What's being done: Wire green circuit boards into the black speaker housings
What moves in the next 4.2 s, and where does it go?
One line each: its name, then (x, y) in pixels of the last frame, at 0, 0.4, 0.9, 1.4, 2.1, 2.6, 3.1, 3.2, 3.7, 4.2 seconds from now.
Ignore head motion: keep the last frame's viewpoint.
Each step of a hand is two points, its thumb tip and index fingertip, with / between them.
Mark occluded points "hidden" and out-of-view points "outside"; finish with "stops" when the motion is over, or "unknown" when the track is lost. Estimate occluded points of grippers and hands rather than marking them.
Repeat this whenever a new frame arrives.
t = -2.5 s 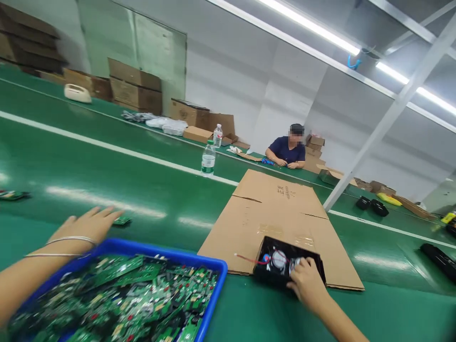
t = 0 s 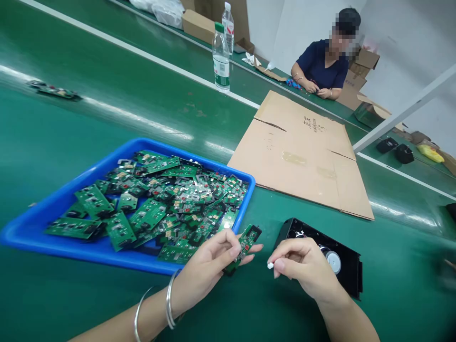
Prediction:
green circuit board: (242, 249) (247, 250) (250, 253) (246, 254) (248, 259) (257, 279) (308, 261) (310, 253) (308, 251) (308, 256)
left hand: (244, 247)/(240, 257) (248, 249)/(256, 228) (246, 257)/(254, 230) (248, 258)/(253, 233) (250, 273)/(256, 241) (264, 283)/(267, 255) (314, 267)/(309, 256) (315, 259)/(308, 249) (310, 255)/(306, 249) (305, 259)/(307, 256)
right hand: (272, 263)/(267, 268) (263, 255)/(254, 265) (259, 256)/(252, 262) (264, 257)/(255, 258) (261, 260)/(251, 262) (299, 257)/(292, 252) (321, 247)/(317, 248) (318, 248)/(314, 251) (313, 256)/(311, 262) (314, 256)/(310, 269)

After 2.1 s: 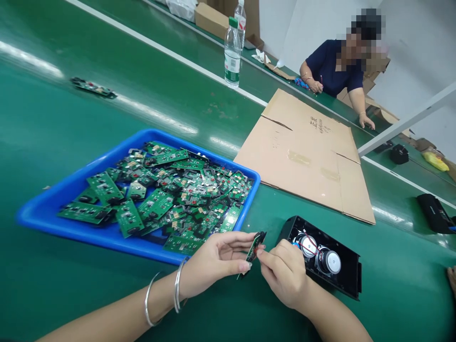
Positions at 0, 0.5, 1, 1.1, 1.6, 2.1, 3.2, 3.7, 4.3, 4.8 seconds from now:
green circuit board: (252, 254) (260, 274) (310, 261) (312, 252) (310, 250) (310, 255) (313, 252) (307, 248) (310, 249) (315, 254)
left hand: (254, 267)/(260, 238) (266, 278)/(270, 251) (316, 266)/(311, 256) (317, 259)/(310, 248) (312, 254)/(308, 248) (306, 258)/(309, 256) (315, 259)/(316, 236) (309, 253)/(310, 237) (312, 252)/(314, 236) (313, 258)/(323, 251)
right hand: (265, 256)/(255, 257) (302, 255)/(295, 250) (322, 247)/(318, 249) (319, 248)/(315, 251) (314, 256)/(312, 262) (315, 256)/(310, 268) (310, 256)/(307, 255) (319, 254)/(314, 250) (315, 255)/(310, 261) (313, 256)/(310, 259)

